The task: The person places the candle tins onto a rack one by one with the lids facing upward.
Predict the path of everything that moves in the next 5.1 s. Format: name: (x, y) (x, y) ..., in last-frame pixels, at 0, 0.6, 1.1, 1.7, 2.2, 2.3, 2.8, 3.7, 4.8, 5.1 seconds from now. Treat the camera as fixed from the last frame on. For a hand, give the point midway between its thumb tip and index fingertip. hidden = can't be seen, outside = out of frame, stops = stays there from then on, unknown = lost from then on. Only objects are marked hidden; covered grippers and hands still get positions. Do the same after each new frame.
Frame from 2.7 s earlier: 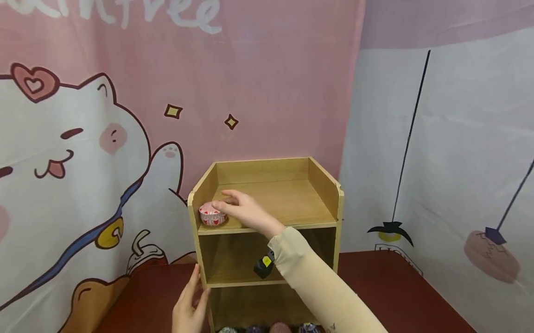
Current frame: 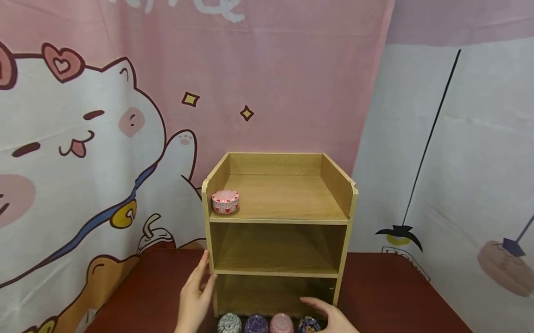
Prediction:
blue and yellow floral candle tin: (309, 326) (309, 326) (309, 326) (309, 326) (311, 326) (310, 326) (310, 322) (308, 313) stops
right hand: (310, 312) (311, 324) (311, 325) (311, 328) (310, 327) (311, 328) (312, 320) (311, 311) stops

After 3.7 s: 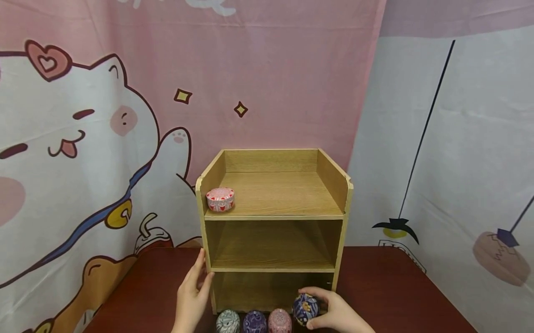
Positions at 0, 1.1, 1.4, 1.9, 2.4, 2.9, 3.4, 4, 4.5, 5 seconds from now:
blue and yellow floral candle tin: (305, 309) (304, 306) (303, 306) (303, 306) (301, 302) stops
right hand: (309, 307) (308, 303) (308, 303) (308, 302) (308, 300) (306, 298) stops

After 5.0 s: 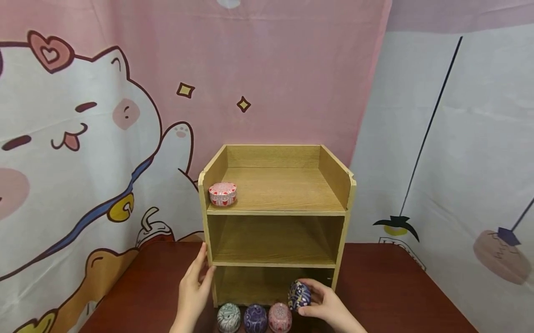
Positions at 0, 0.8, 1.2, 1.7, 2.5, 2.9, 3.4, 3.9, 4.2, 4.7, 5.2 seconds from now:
blue and yellow floral candle tin: (300, 296) (303, 291) (303, 289) (299, 290) (298, 289) (299, 287) (300, 283) (301, 279) (302, 275) (301, 268) (299, 264)
right hand: (304, 293) (306, 291) (306, 289) (304, 290) (304, 289) (304, 287) (305, 284) (306, 280) (307, 276) (306, 270) (304, 264)

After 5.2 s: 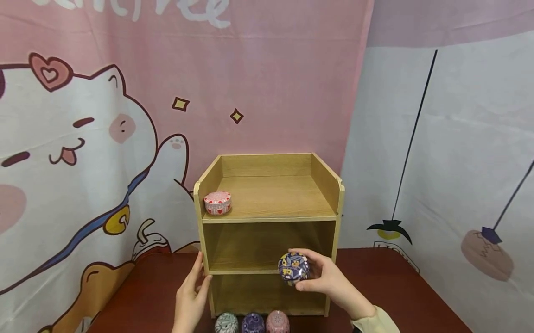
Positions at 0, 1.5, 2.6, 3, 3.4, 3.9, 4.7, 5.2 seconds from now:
blue and yellow floral candle tin: (294, 268) (290, 254) (283, 240) (282, 235) (283, 227) (284, 216) (279, 201) (275, 193)
right hand: (298, 268) (293, 253) (286, 240) (285, 236) (286, 228) (287, 216) (282, 201) (278, 193)

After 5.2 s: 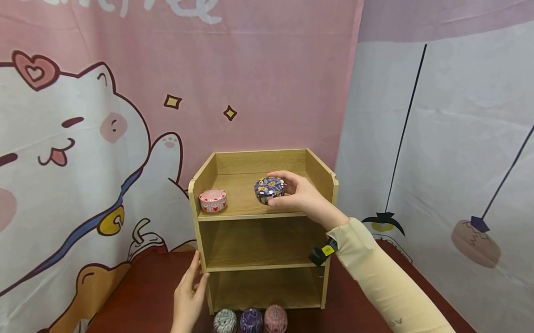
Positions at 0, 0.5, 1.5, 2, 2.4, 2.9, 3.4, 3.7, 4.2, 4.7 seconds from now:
blue and yellow floral candle tin: (270, 190) (265, 179) (254, 180) (253, 184) (250, 188) (246, 191) (244, 192) (243, 193) stops
right hand: (273, 189) (268, 177) (258, 179) (256, 182) (254, 186) (249, 189) (247, 190) stops

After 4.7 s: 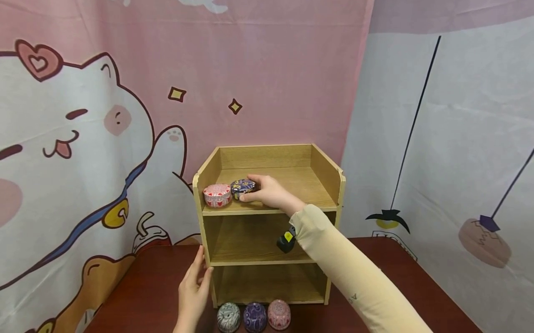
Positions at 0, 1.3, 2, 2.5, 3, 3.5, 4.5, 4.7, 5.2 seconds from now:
right hand: (248, 186) (251, 186) (269, 199) (285, 262) (285, 290) (284, 296) (278, 309) stops

